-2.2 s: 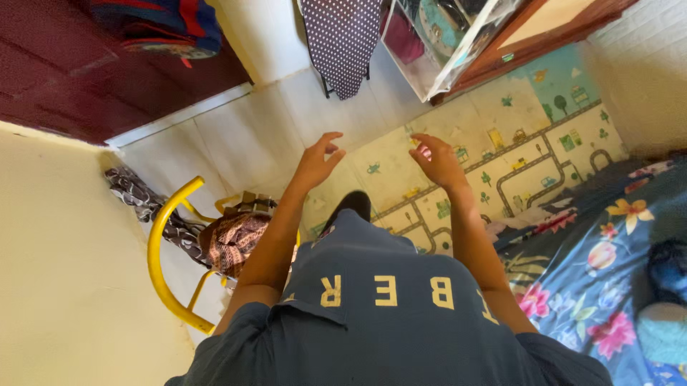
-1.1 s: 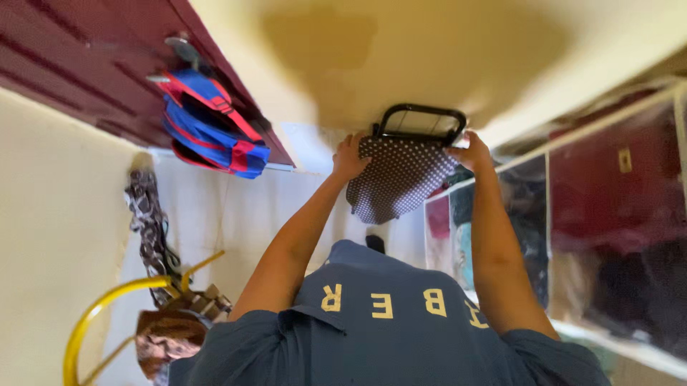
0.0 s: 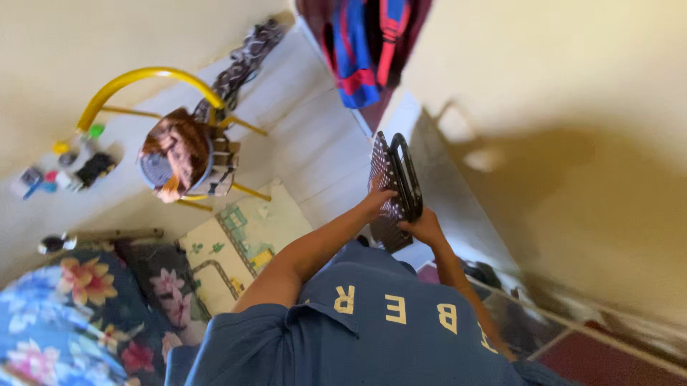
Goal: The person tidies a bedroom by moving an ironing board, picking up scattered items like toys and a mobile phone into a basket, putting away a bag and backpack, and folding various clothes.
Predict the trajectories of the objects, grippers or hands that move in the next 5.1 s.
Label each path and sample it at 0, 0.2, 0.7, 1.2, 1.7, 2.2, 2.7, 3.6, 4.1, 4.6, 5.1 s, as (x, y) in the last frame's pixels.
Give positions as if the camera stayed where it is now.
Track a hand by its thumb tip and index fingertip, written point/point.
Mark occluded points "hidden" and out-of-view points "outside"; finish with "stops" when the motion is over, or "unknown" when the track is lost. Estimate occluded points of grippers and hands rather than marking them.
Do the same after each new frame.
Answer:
polka-dot ironing board: (391, 188) (361, 190) (246, 226) (106, 235) outside outside outside outside outside outside outside
left hand: (398, 192)/(381, 173) (372, 190)/(349, 176) (252, 221)/(225, 224) (102, 243)/(93, 239) (63, 214)/outside outside outside outside outside outside outside
right hand: (400, 227)/(407, 210) (372, 228)/(378, 201) (262, 251)/(248, 225) (113, 253)/(89, 231) outside outside outside outside outside outside outside

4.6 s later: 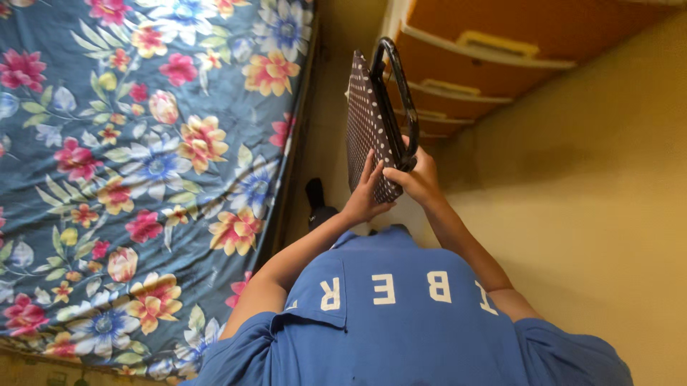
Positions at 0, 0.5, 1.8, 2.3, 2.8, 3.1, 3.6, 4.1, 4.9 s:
polka-dot ironing board: (370, 129) (354, 9) outside outside outside outside outside hidden hidden
left hand: (392, 205)/(382, 161) (347, 81)/(348, 35) (370, 21)/outside (373, 19)/outside (364, 66)/(367, 66) (389, 130)/(392, 133) (385, 216)/(388, 218) (386, 315)/(386, 317) outside
right hand: (387, 170)/(397, 137) (347, 36)/(362, 13) outside outside/(417, 9) (371, 48)/(395, 48) (372, 153)/(398, 159) (344, 260)/(352, 279) (325, 316)/(319, 333) outside

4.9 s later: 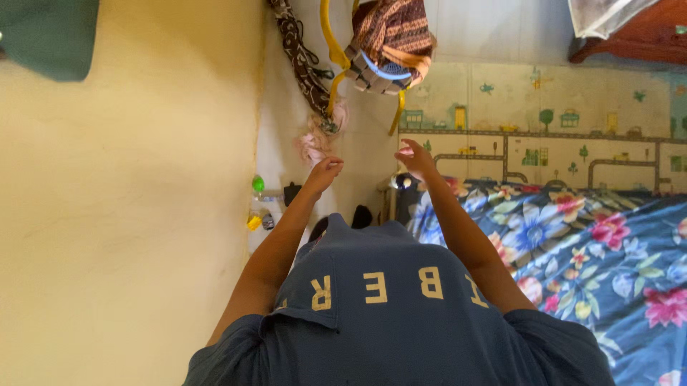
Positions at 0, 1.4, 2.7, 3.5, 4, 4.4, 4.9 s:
blue plastic basket: (382, 69) (382, 69) outside (417, 71) (454, 187) (448, 240) (460, 247)
brown patterned cloth: (393, 34) (382, 55) (422, 45) (386, 56) stops
left hand: (343, 163)/(343, 160) (365, 27)/(364, 32) outside (377, 50)/(378, 47) (421, 165)/(420, 160) (421, 225)/(419, 213) (374, 227)/(377, 226)
right hand: (394, 153)/(400, 137) (404, 6)/(408, 12) outside (444, 86)/(447, 86) (471, 219)/(475, 217) (463, 271)/(465, 264) (474, 270)/(481, 270)

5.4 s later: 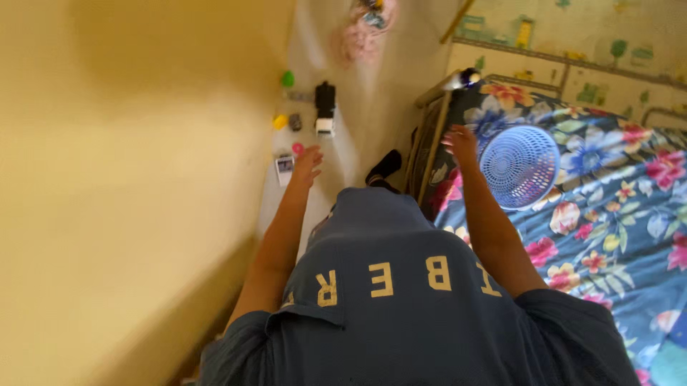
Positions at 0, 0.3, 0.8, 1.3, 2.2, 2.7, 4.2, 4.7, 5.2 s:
white mobile phone box: (284, 168) (284, 168) (284, 168) (284, 168) (284, 168) (286, 163) (509, 159) stops
blue toy fork: (304, 159) (304, 159) (304, 159) (304, 159) (304, 159) (296, 154) (536, 178) (528, 167) (520, 158)
small round pink toy: (297, 148) (297, 148) (297, 148) (297, 148) (297, 148) hidden (530, 187) (531, 171) (531, 171)
left hand: (318, 146)/(320, 143) (271, 193)/(275, 189) (261, 228)/(264, 224) (280, 195)/(275, 194) (299, 181)/(288, 164) (301, 174)/(285, 157) (521, 190)/(528, 146) (465, 151)/(462, 113) (324, 144)/(306, 130)
right hand: (446, 121)/(446, 113) (352, 162)/(350, 153) (326, 175)/(326, 167) (306, 171)/(302, 159) (307, 162)/(293, 149) (303, 158)/(297, 152) (532, 180)/(537, 175) (519, 141)/(517, 138) (362, 114)/(358, 111)

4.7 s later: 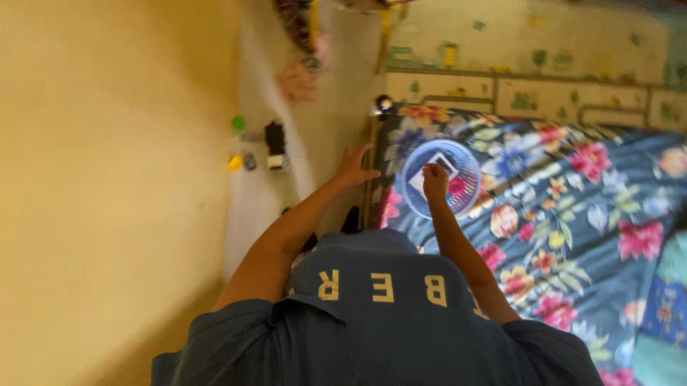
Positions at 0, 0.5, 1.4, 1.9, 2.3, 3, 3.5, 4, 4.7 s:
yellow plastic toy: (234, 163) (234, 163) (234, 163) (234, 163) (234, 163) hidden hidden hidden (422, 169)
small gray toy car: (249, 162) (249, 162) (249, 162) (249, 162) (257, 164) (245, 160) (252, 137) (322, 143) (442, 174)
green plastic toy: (238, 124) (238, 124) (238, 124) (238, 124) (240, 125) (251, 129) (268, 129) (356, 145) (445, 197)
left hand: (379, 176)/(370, 142) (248, 186)/(231, 176) (235, 169)/(227, 165) (254, 174)/(244, 160) (260, 180)/(258, 164) (243, 165)/(240, 158) (244, 141)/(239, 128) (309, 145)/(312, 132) (449, 190)/(461, 166)
right hand: (422, 162)/(421, 158) (278, 155)/(275, 152) (256, 150)/(257, 145) (254, 138)/(252, 131) (251, 133)/(237, 125) (253, 134)/(248, 120) (260, 135)/(263, 117) (341, 153)/(360, 135) (451, 192)/(459, 193)

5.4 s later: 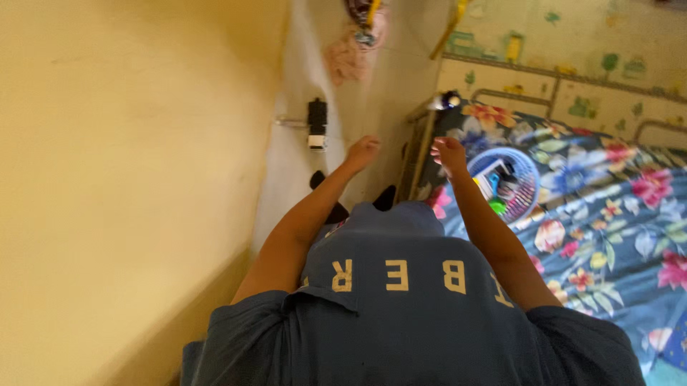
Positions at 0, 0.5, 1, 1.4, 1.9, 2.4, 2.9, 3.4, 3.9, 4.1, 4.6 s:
black and white toy truck: (317, 123) (317, 123) (317, 123) (317, 123) (320, 120) (340, 122) (415, 144) (513, 197) (521, 192) (516, 189) (516, 174)
left hand: (381, 147)/(380, 139) (265, 142)/(264, 142) (285, 131)/(284, 130) (302, 126)/(297, 126) (320, 116)/(317, 122) (347, 121)/(351, 122) (400, 162)/(400, 163) (480, 219)/(478, 213) (512, 207)/(507, 208) (493, 177)/(488, 176) (355, 132)/(354, 132)
right hand: (432, 137)/(431, 134) (317, 120)/(320, 115) (306, 119)/(315, 109) (319, 122)/(331, 118) (316, 124)/(317, 132) (333, 122)/(334, 122) (394, 161)/(414, 156) (477, 214)/(499, 211) (487, 215)/(515, 199) (492, 206)/(516, 191) (420, 139)/(426, 120)

